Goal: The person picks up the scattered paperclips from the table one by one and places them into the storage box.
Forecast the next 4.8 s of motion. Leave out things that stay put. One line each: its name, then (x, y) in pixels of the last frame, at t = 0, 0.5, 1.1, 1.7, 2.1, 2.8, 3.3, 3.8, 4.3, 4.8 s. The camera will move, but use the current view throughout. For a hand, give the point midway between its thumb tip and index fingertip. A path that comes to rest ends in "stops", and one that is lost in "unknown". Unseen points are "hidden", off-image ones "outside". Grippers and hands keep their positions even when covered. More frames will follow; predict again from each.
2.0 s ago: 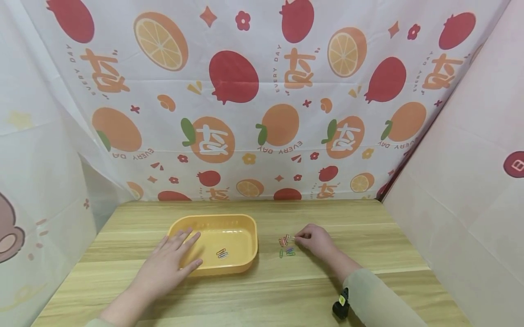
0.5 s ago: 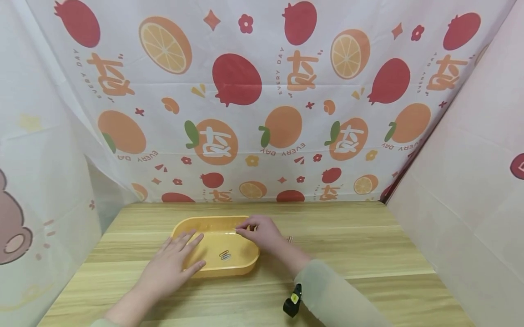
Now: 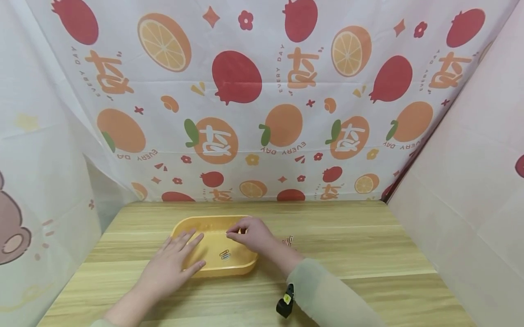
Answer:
white paperclip: (225, 236) (220, 253) (222, 256) stops
right hand: (212, 238) (206, 255) (209, 262) (205, 255) (214, 240) (265, 236) (283, 242) (281, 250) stops

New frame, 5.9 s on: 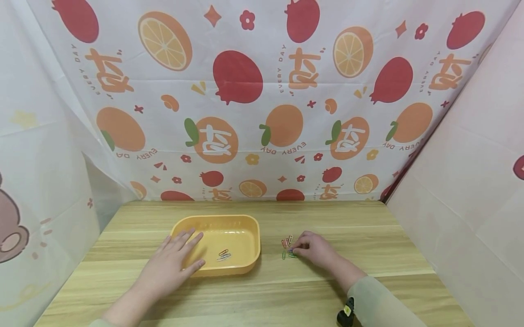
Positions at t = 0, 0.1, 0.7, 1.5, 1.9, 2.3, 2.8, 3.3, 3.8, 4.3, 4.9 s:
blue paperclip: (292, 252) (291, 252) (293, 253) (289, 248) (283, 244) (257, 235) (218, 239) (214, 244) (214, 255) stops
right hand: (278, 252) (279, 252) (281, 254) (278, 248) (270, 243) (245, 237) (207, 241) (202, 248) (203, 258) (202, 257) (204, 248)

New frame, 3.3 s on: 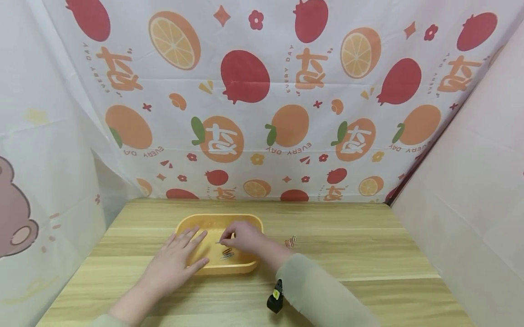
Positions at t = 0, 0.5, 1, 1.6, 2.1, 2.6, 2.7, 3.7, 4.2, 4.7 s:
blue paperclip: (219, 243) (218, 253) stops
right hand: (206, 246) (207, 256) (206, 255) (208, 246) (234, 232) (270, 239) (276, 243) (284, 258) stops

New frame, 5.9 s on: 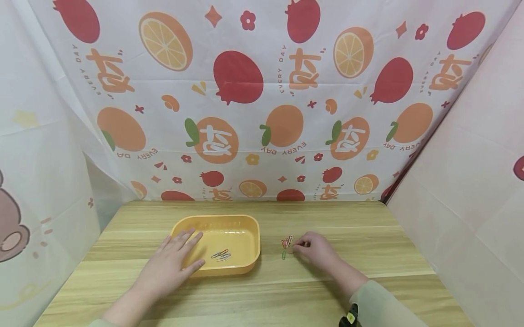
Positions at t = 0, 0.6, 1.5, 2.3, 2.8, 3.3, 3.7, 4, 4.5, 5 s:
green paperclip: (291, 245) (271, 231) (226, 235) (223, 249) stops
right hand: (280, 249) (258, 234) (214, 238) (212, 251) (212, 251) (211, 245) (222, 232) (234, 230) (262, 238) (276, 249)

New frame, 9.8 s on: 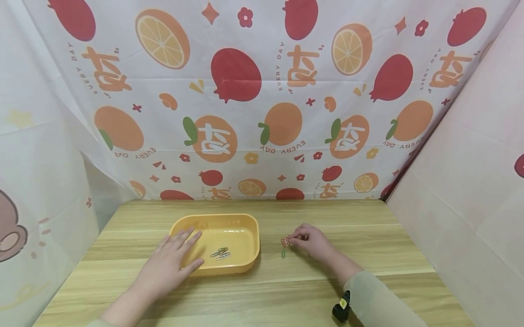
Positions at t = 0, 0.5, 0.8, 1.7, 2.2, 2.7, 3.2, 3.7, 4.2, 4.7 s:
pink paperclip: (287, 240) (277, 235) (264, 232) (222, 235) (215, 245) (214, 250) stops
right hand: (276, 242) (265, 235) (251, 232) (209, 236) (203, 248) (201, 254) (200, 254) (200, 247) (211, 234) (243, 231)

